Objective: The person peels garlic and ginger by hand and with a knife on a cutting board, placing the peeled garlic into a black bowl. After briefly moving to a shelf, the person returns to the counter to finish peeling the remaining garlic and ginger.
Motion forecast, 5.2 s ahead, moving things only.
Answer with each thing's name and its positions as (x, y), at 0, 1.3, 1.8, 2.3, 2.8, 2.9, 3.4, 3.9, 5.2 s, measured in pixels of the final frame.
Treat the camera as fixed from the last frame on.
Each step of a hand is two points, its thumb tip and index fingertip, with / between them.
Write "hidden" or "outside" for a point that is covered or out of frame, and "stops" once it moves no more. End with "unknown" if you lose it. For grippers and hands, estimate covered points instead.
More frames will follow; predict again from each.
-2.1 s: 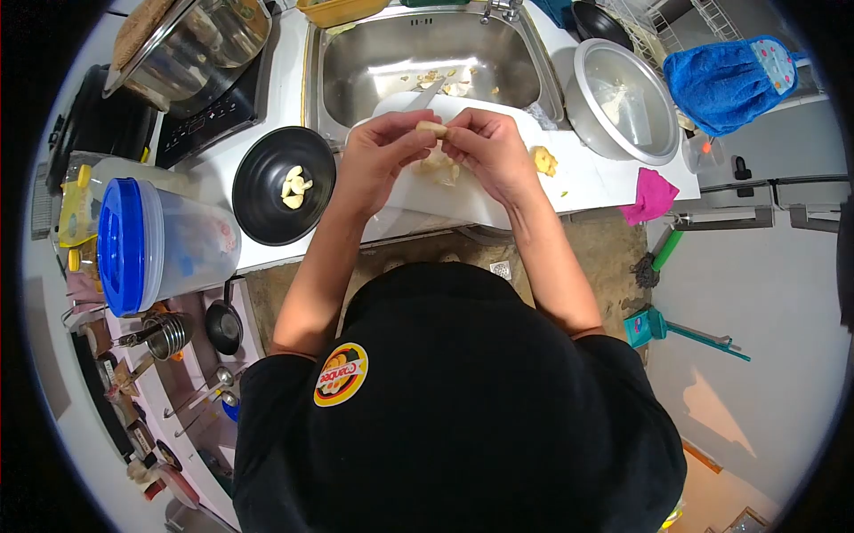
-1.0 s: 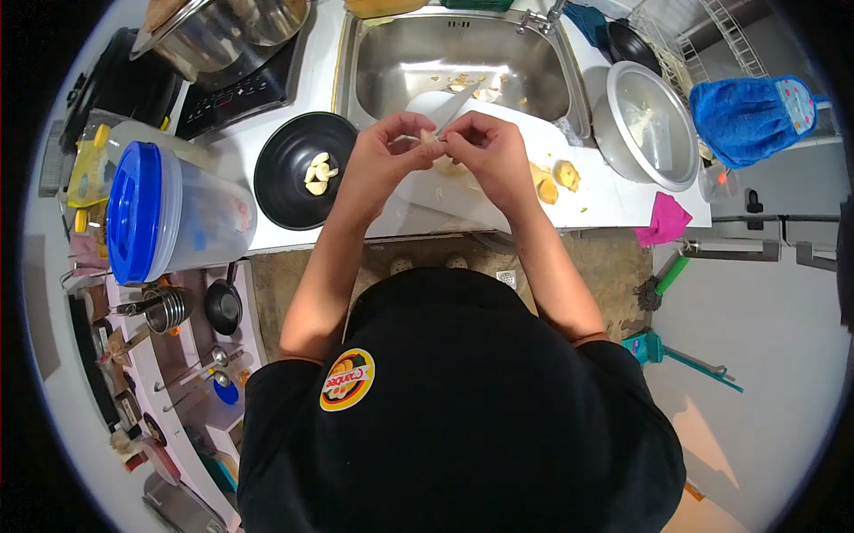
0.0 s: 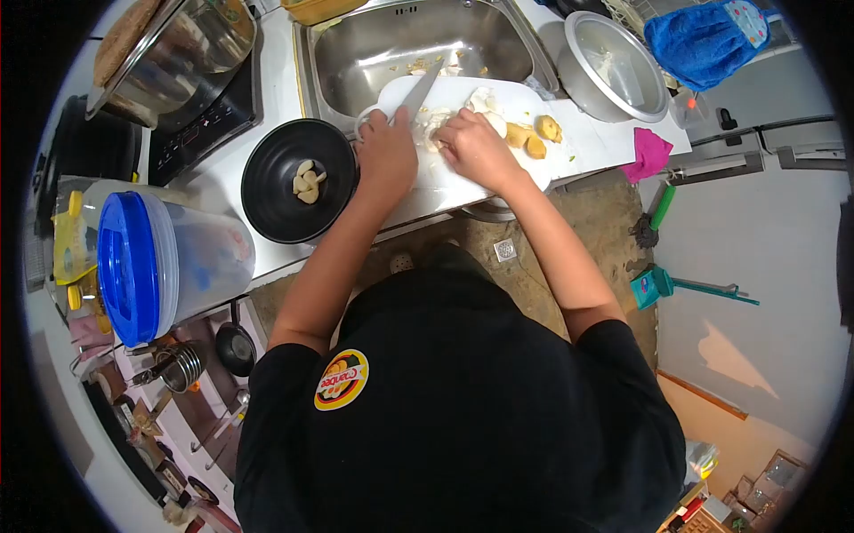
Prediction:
large kitchen knife: (412, 103) (496, 81) (491, 70) (499, 89) (502, 74) (462, 76) (490, 66) stops
garlic clove: hidden (476, 115) (463, 107) (468, 117) (505, 81) (505, 83) (482, 92) (478, 91) (451, 94)
left hand: (400, 140)/(399, 110) (482, 123)/(456, 117) (476, 108)/(446, 118) (477, 124)/(438, 118) (480, 117)/(442, 118) (453, 108)/(420, 113) (464, 103)/(452, 94) (477, 102)/(472, 84) (457, 102)/(449, 83)
right hand: (446, 152)/(438, 142) (486, 115)/(464, 106) (481, 105)/(465, 94) (480, 115)/(468, 113) (514, 74)/(504, 73) (516, 78)/(504, 77) (495, 91)/(486, 85) (487, 91)/(476, 88) (465, 99)/(460, 87)

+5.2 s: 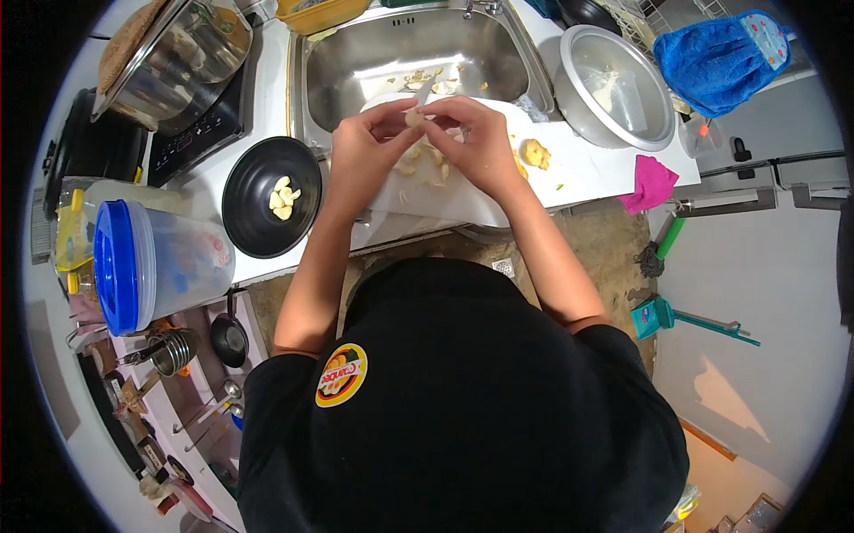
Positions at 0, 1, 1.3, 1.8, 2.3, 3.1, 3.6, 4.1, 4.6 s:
large kitchen knife: (423, 93) (423, 93) (423, 93) (423, 93) (423, 93) (423, 93) (423, 93) (423, 93) (397, 124)
garlic clove: (414, 119) (423, 119) (428, 126) (423, 121) (425, 122) (408, 124) (332, 155) (276, 185) hidden
left hand: (419, 127)/(416, 106) (425, 130)/(421, 111) (425, 135)/(430, 111) (420, 132)/(418, 115) (422, 133)/(421, 120) (409, 125)/(421, 109) (404, 138)/(421, 131) (273, 182)/(270, 177) (388, 172)/(378, 136)
right hand: (427, 125)/(424, 111) (432, 124)/(433, 119) (432, 129)/(441, 128) (451, 110)/(453, 118) (439, 125)/(438, 124) (419, 145)/(428, 139) (428, 132)/(433, 128) (439, 154)/(432, 150) (436, 139)/(435, 125)

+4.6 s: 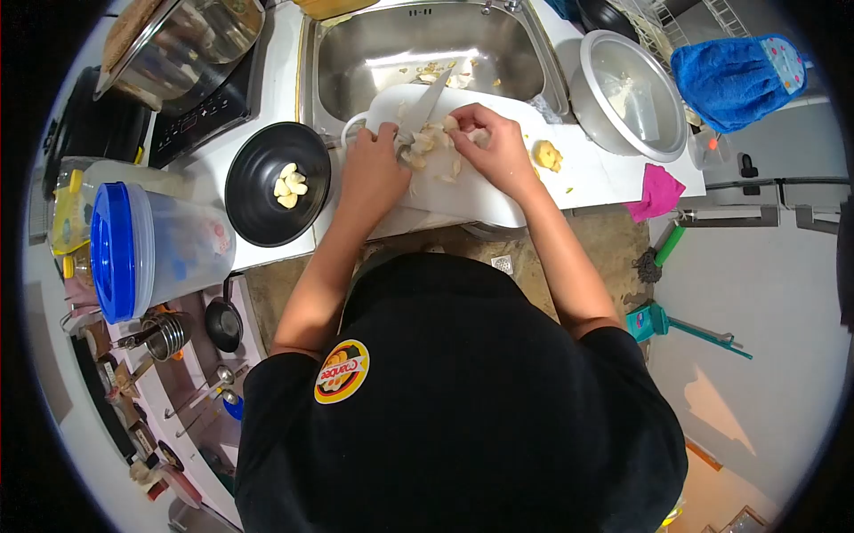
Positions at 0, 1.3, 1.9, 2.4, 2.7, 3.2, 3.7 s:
large kitchen knife: (416, 117) (459, 87) (455, 88) (451, 91) (469, 97) (483, 110) (467, 96)
garlic clove: (451, 124) (455, 118) (453, 121) (465, 123) (463, 128) (474, 136) (465, 123)
left hand: (399, 165)/(391, 127) (459, 124)/(413, 119) (452, 118)/(430, 121) (443, 128)/(418, 126) (464, 137)/(427, 130) (471, 145)/(434, 136) (472, 140)/(441, 128)
right hand: (452, 135)/(451, 120) (461, 118)/(446, 109) (454, 131)/(452, 114) (466, 129)/(462, 113) (464, 133)/(454, 125) (466, 130)/(454, 133) (481, 119)/(465, 110)

